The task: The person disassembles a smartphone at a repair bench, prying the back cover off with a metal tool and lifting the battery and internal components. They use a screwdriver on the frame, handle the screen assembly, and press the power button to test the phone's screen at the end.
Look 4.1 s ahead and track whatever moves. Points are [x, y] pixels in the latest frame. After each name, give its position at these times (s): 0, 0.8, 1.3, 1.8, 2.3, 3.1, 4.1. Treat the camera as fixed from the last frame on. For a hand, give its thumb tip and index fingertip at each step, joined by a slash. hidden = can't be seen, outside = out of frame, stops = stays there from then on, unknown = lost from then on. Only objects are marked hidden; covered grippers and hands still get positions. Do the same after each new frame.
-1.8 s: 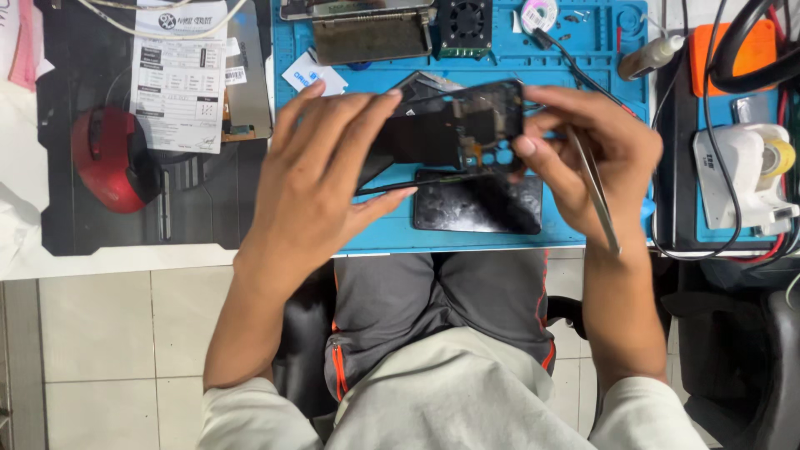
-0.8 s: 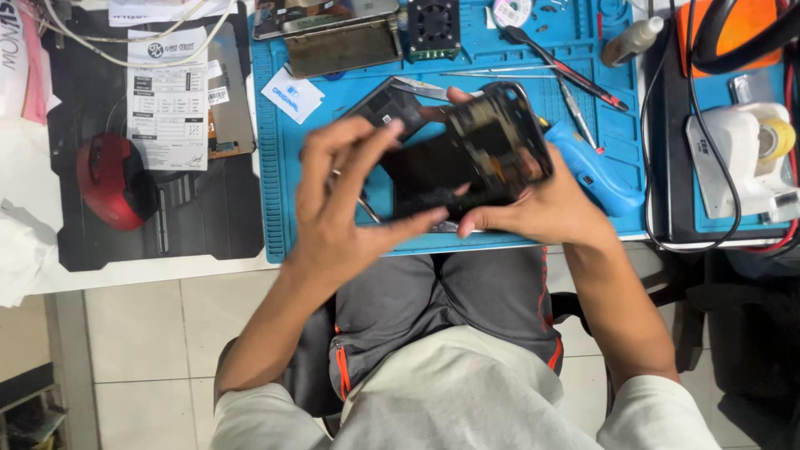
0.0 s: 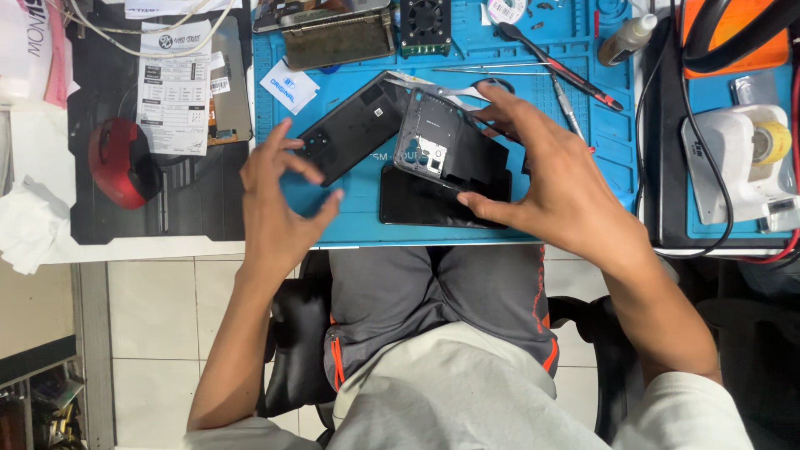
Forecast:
black phone midframe: [458, 153] [550, 90] [540, 104] [530, 108] [522, 140] [442, 171] [451, 170]
smartphone body with screen: [440, 202] [470, 193] [490, 184] [447, 149] [435, 155] [437, 173] [445, 172]
left hand: [341, 194]/[294, 122] [422, 236]/[427, 136] [463, 238]/[503, 116] [420, 169]/[423, 125] [462, 155]/[399, 88] [399, 223]/[383, 107] [409, 208]/[413, 104]
right hand: [462, 203]/[481, 81] [600, 88]/[535, 81] [592, 93]/[521, 91] [578, 108]/[521, 94] [544, 180]/[548, 112] [438, 221]/[485, 139] [443, 224]/[512, 122]

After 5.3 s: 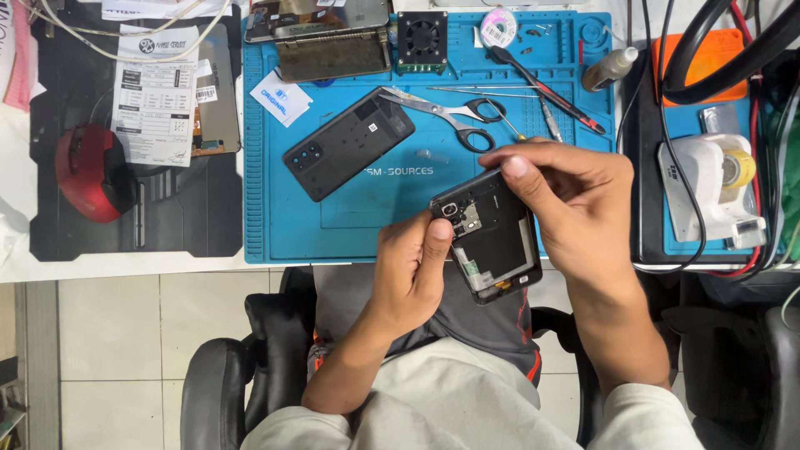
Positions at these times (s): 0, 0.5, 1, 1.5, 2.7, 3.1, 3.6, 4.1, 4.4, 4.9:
black phone midframe: [488, 235] [485, 236] [435, 210] [437, 232] [441, 258] [437, 272] [443, 264] [453, 274] [460, 264] [466, 267]
smartphone body with screen: [488, 238] [485, 239] [435, 213] [438, 229] [441, 254] [439, 263] [443, 258] [456, 269] [460, 262] [466, 264]
left hand: [448, 222]/[450, 238] [441, 223]/[460, 218] [368, 206]/[387, 184] [366, 215]/[390, 186] [426, 262]/[413, 232] [431, 273]/[416, 253] [424, 265]/[401, 245] [448, 274]/[441, 260] [434, 258]/[426, 248] [455, 267]/[451, 257]
right hand: [510, 166]/[496, 162] [509, 171]/[500, 161] [491, 222]/[490, 210] [478, 242]/[487, 227] [464, 260]/[475, 244] [464, 268]/[471, 255] [481, 272]/[494, 250] [477, 279]/[494, 266] [488, 280]/[504, 249] [499, 275]/[508, 255]

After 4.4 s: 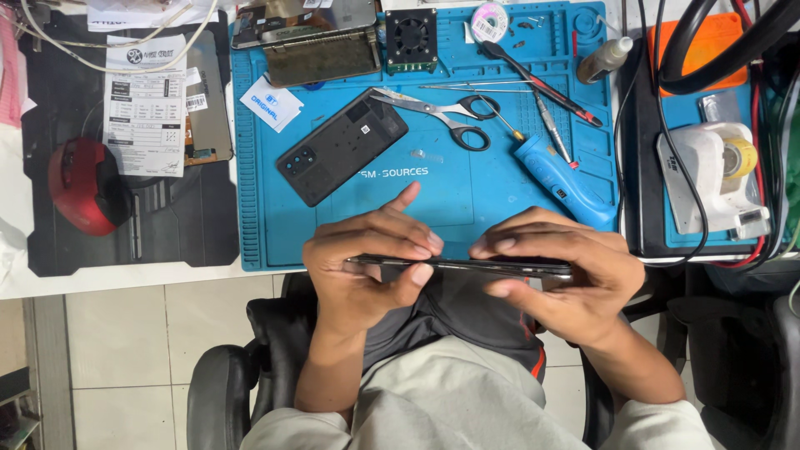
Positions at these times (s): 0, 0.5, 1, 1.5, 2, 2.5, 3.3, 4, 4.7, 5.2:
black phone midframe: [459, 266] [465, 268] [470, 264] [492, 232] [478, 252] [427, 241] [435, 245] [442, 241] [447, 241] [459, 213]
smartphone body with screen: [459, 264] [465, 266] [470, 261] [489, 234] [478, 248] [433, 236] [435, 231] [442, 231] [447, 231] [459, 210]
left hand: [432, 260]/[424, 251] [454, 269]/[449, 259] [458, 274]/[455, 256] [460, 237]/[455, 216] [442, 237]/[434, 219] [389, 238]/[405, 218] [424, 255]/[419, 251] [450, 255]/[403, 233] [409, 240]/[365, 221] [415, 201]/[413, 192]
right hand: [487, 282]/[502, 249] [498, 276]/[506, 255] [527, 247]/[509, 224] [533, 213]/[524, 200] [508, 279]/[490, 231] [461, 259]/[462, 223] [450, 266]/[453, 243] [471, 265]/[481, 237] [527, 270]/[515, 245] [546, 223]/[532, 194]

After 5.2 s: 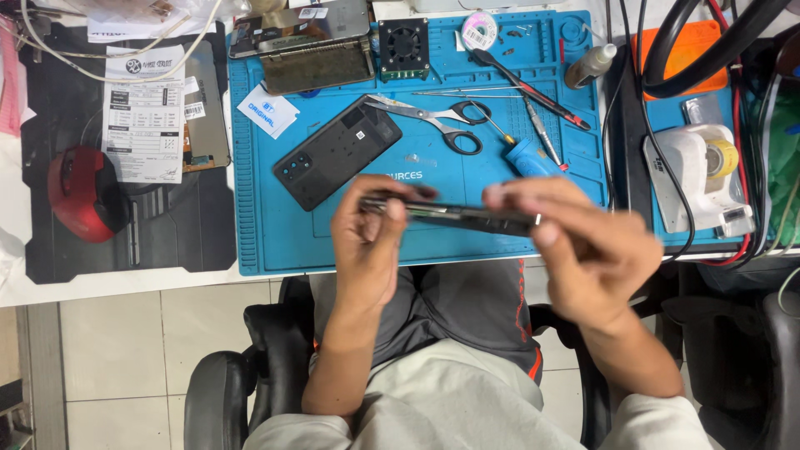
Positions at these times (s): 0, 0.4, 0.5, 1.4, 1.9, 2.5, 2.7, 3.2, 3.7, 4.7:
black phone midframe: [452, 215] [474, 207] [471, 208] [473, 237] [467, 242] [468, 252] [474, 258] [472, 228] [472, 181] [456, 209]
smartphone body with screen: [452, 212] [474, 207] [471, 208] [473, 237] [467, 242] [468, 252] [474, 258] [472, 228] [474, 181] [456, 209]
left hand: [410, 204]/[408, 196] [436, 219]/[452, 223] [429, 221]/[454, 216] [453, 294]/[486, 245] [442, 287]/[482, 255] [439, 296]/[486, 263] [442, 298]/[497, 250] [472, 295]/[486, 208] [446, 243]/[474, 190] [398, 224]/[429, 202]
right hand: [537, 223]/[523, 195] [535, 151]/[502, 91] [535, 163]/[498, 93] [498, 212]/[499, 151] [468, 282]/[467, 262] [487, 260]/[478, 200] [502, 249]/[490, 166] [492, 267]/[475, 148] [485, 208]/[520, 84] [508, 208]/[456, 227]

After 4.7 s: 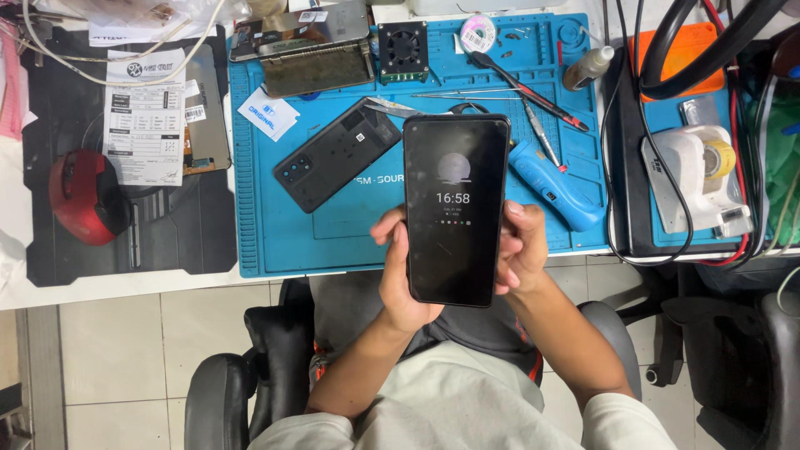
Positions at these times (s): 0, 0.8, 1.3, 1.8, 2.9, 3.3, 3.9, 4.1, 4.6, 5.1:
black phone midframe: [455, 210] [478, 185] [461, 187] [462, 187] [461, 190] [462, 191] [465, 195] [465, 196] [465, 198] [458, 205]
smartphone body with screen: [455, 210] [478, 185] [461, 187] [462, 189] [461, 190] [462, 192] [465, 195] [465, 197] [465, 198] [458, 207]
left hand: [397, 225]/[428, 203] [375, 186]/[402, 164] [395, 191]/[423, 186] [402, 190]/[424, 205] [407, 191]/[430, 179] [406, 194]/[435, 177] [409, 198]/[441, 182] [407, 199]/[440, 182] [409, 198]/[441, 185] [402, 193]/[436, 214]
right hand: [506, 209]/[455, 228] [538, 173]/[434, 174] [518, 178]/[439, 180] [519, 179]/[442, 179] [516, 180]/[436, 180] [524, 179]/[432, 178] [537, 177]/[440, 180] [538, 178]/[439, 180] [537, 178]/[431, 190] [532, 185]/[442, 189]

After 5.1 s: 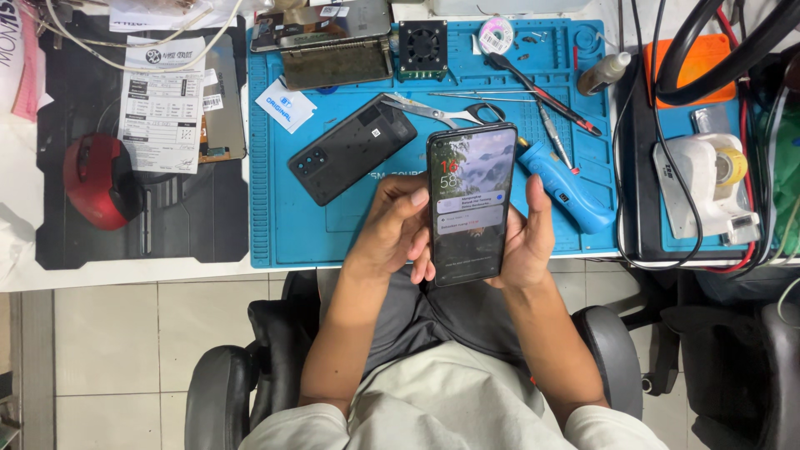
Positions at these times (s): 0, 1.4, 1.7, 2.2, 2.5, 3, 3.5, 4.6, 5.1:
black phone midframe: [471, 204] [455, 244] [455, 244] [478, 243] [481, 242] [483, 248] [478, 257] [493, 251] [502, 258]
smartphone body with screen: [471, 205] [455, 244] [457, 244] [483, 243] [486, 242] [485, 248] [479, 257] [498, 251] [506, 258]
left hand: [418, 189]/[450, 211] [398, 239]/[448, 155] [405, 227]/[454, 151] [456, 243]/[471, 162] [467, 249]/[476, 164] [476, 267]/[481, 190] [462, 273]/[474, 264] [454, 258]/[480, 178] [451, 260]/[462, 239]
right hand: [544, 186]/[455, 188] [557, 212]/[474, 223] [559, 209]/[419, 231] [543, 182]/[446, 231] [543, 181]/[439, 225] [544, 186]/[444, 239] [531, 195]/[438, 222] [606, 222]/[456, 208] [621, 245]/[483, 221]

